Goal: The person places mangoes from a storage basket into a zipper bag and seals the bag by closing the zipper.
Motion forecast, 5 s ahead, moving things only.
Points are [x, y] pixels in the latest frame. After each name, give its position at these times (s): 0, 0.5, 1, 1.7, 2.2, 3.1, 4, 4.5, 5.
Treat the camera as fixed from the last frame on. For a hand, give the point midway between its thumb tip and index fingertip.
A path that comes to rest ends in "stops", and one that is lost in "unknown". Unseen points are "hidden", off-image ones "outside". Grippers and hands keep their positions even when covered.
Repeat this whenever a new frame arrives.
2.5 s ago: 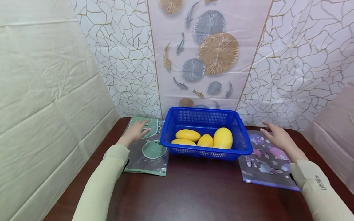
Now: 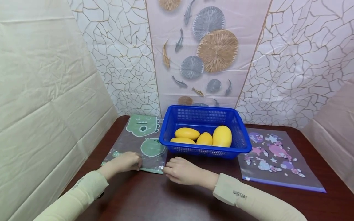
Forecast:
left hand: [143, 168] [147, 160] [147, 155] [147, 151] [143, 135] [144, 143] [150, 164] [151, 169] [155, 163]
right hand: [169, 173] [159, 175] [160, 165] [153, 165] [154, 169] [147, 182] [163, 171] [180, 151] [207, 134]

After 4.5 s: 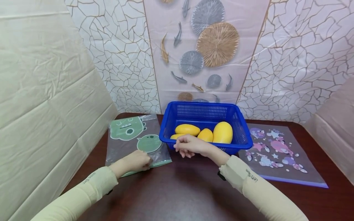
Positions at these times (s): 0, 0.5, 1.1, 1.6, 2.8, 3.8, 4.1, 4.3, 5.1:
yellow mango: [181, 137] [181, 137] [181, 137] [181, 137] [188, 138] [187, 133] [185, 131] [183, 128] [170, 125]
left hand: [151, 166] [155, 160] [180, 135] [188, 133] [190, 136] [193, 132] [192, 129] [191, 126] [178, 123]
right hand: [180, 149] [207, 131] [234, 121] [240, 124] [241, 125] [239, 126] [236, 125] [232, 125] [199, 134]

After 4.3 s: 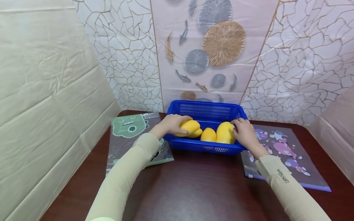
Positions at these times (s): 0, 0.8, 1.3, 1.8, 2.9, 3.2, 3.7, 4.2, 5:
green dinosaur zipper bag: [135, 141] [135, 141] [135, 141] [135, 141] [137, 138] [137, 137] [138, 135] stops
yellow mango: [188, 127] [175, 124] [158, 128] [143, 136] [137, 149] [138, 151] [140, 152] [137, 155] [142, 156]
left hand: [194, 126] [181, 122] [164, 126] [148, 136] [140, 149] [139, 153] [141, 155] [140, 156] [147, 160]
right hand: [235, 125] [203, 134] [180, 151] [169, 157] [167, 155] [166, 153] [164, 148] [162, 146] [160, 147]

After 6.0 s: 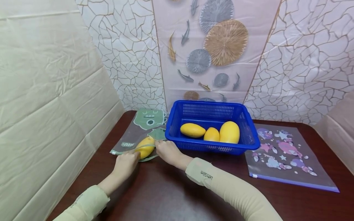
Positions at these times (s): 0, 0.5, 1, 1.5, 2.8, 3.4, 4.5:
yellow mango: [144, 148] [144, 147] [143, 140] [143, 140] [143, 134] [142, 139] [142, 139]
left hand: [142, 157] [140, 158] [149, 151] [149, 150] [155, 147] [151, 157] [157, 148]
right hand: [161, 146] [161, 146] [162, 146] [163, 145] [164, 146] [165, 149] [187, 154]

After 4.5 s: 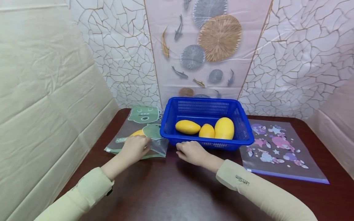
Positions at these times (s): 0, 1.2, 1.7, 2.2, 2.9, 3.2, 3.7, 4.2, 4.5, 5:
yellow mango: [207, 131] [207, 131] [207, 131] [207, 131] [203, 134] [201, 134] [201, 133] [200, 129] [201, 124] [201, 120]
left hand: [152, 146] [184, 136] [183, 138] [184, 137] [183, 137] [183, 137] [183, 136] [181, 136] [182, 136] [173, 136]
right hand: [182, 152] [213, 129] [216, 127] [220, 126] [200, 132] [200, 131] [201, 130] [203, 128] [203, 125] [204, 121]

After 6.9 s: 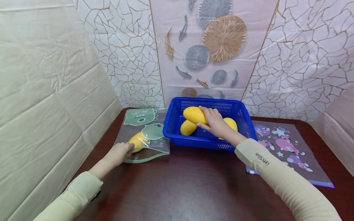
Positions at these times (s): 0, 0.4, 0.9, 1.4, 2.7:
yellow mango: [196, 115] [188, 122] [160, 157] [147, 162] [147, 152]
right hand: [201, 115] [193, 122] [166, 155] [152, 163] [153, 158]

